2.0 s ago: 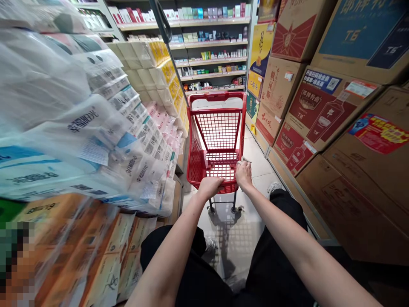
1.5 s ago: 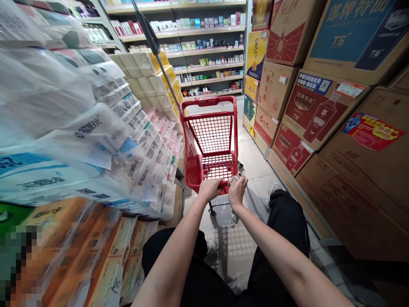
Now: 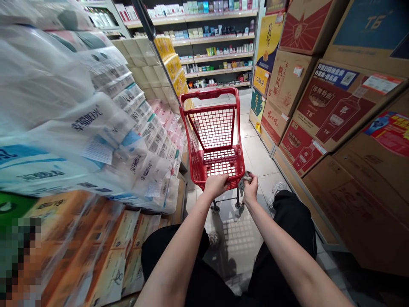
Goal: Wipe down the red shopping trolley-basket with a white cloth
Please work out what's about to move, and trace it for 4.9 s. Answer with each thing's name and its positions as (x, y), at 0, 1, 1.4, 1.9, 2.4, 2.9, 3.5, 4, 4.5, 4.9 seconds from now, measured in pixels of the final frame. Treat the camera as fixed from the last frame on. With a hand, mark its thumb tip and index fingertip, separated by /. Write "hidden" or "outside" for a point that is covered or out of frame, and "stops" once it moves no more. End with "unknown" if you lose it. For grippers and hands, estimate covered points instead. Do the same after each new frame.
white cloth: hidden (239, 165) (238, 167) (243, 165) (246, 163) (231, 175) (233, 175) (259, 173) (235, 195) (236, 192)
left hand: (228, 183)/(227, 181) (220, 177)/(224, 169) (213, 182)/(213, 180) (216, 182)/(216, 182) (216, 183)/(217, 181) (218, 184)/(219, 182) (220, 184)/(221, 183) (218, 185)/(218, 184) (220, 186)/(220, 182) (223, 186)/(222, 185)

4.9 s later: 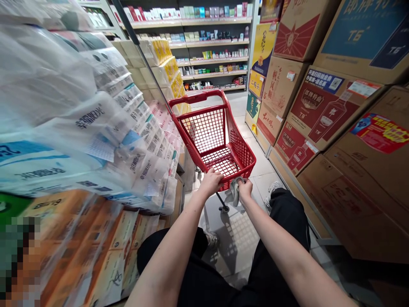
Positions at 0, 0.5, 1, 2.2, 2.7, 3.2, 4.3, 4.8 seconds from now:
white cloth: (235, 189) (239, 190) (240, 191) (237, 195) (238, 195) (236, 196) (245, 194) (249, 158)
right hand: (239, 178)/(239, 179) (240, 178)/(241, 179) (241, 176)/(242, 180) (236, 182)/(237, 184) (238, 182)/(237, 182) (234, 182)/(236, 184) (243, 182)/(246, 184) (249, 162)/(250, 160)

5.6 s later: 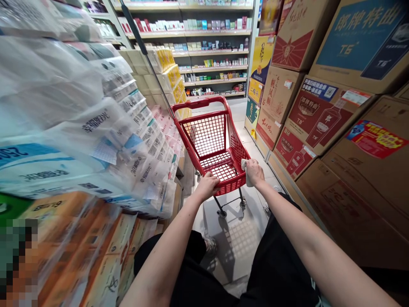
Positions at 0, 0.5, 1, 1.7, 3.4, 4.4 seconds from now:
white cloth: (247, 164) (249, 162) (257, 157) (259, 160) (246, 191) (253, 189)
left hand: (219, 189)/(218, 188) (226, 186)/(224, 184) (236, 183)/(235, 183) (239, 178)/(241, 177) (236, 184)/(242, 178) (236, 183)/(241, 179)
right hand: (247, 162)/(248, 163) (245, 167)/(247, 163) (256, 161)/(257, 157) (257, 166)/(256, 160) (252, 192)/(250, 188) (254, 187)/(252, 187)

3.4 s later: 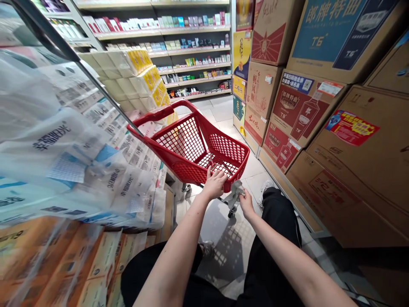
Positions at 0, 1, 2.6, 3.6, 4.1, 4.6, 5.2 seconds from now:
white cloth: (235, 193) (242, 189) (238, 184) (247, 168) (237, 174) (240, 160) (244, 153)
right hand: (241, 193)/(239, 189) (243, 187)/(241, 187) (237, 192)/(234, 187) (245, 171)/(254, 162) (234, 180)/(242, 168) (238, 174)/(236, 161) (243, 161)/(241, 154)

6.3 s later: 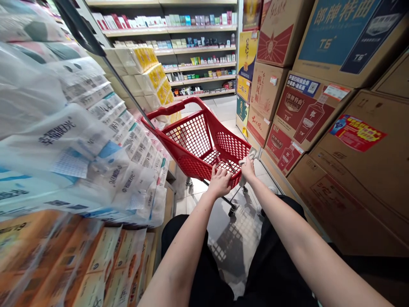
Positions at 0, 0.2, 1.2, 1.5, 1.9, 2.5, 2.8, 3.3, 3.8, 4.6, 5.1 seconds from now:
red shopping trolley: (200, 147) (200, 147) (200, 149) (199, 150) (199, 148) (197, 147) (194, 147) (192, 148) (191, 149) (197, 152) (196, 156)
white cloth: (254, 152) (254, 149) (248, 169) (250, 165) (240, 171) (244, 178) (237, 182) (235, 179) (236, 179) (248, 177) (250, 172)
left hand: (230, 186)/(231, 178) (234, 185)/(235, 177) (230, 179)/(227, 174) (232, 176)/(230, 171) (232, 172)/(231, 170) (232, 169)/(230, 168) (229, 171)/(227, 169) (219, 169)/(218, 166) (223, 170)/(220, 169) (237, 169)/(233, 169) (240, 169)/(235, 169)

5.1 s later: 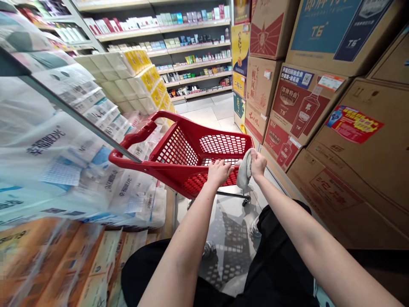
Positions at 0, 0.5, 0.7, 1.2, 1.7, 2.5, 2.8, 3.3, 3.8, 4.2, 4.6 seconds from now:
red shopping trolley: (189, 157) (188, 154) (187, 154) (184, 156) (183, 158) (182, 158) (182, 160) (180, 159) (179, 162) (177, 164) (173, 166)
white cloth: (245, 171) (259, 168) (248, 171) (244, 173) (243, 174) (241, 176) (240, 176) (238, 175) (238, 184) (238, 163) (232, 166)
left hand: (233, 168)/(229, 168) (232, 164)/(228, 164) (232, 164)/(227, 165) (231, 165)/(226, 166) (230, 166)/(226, 166) (229, 165)/(226, 166) (229, 166)/(226, 167) (227, 166)/(226, 163) (223, 173)/(225, 166) (219, 173)/(223, 163) (182, 176)/(184, 174)
right hand: (254, 150)/(251, 157) (258, 166)/(252, 165) (254, 168)/(250, 168) (247, 172)/(248, 170) stops

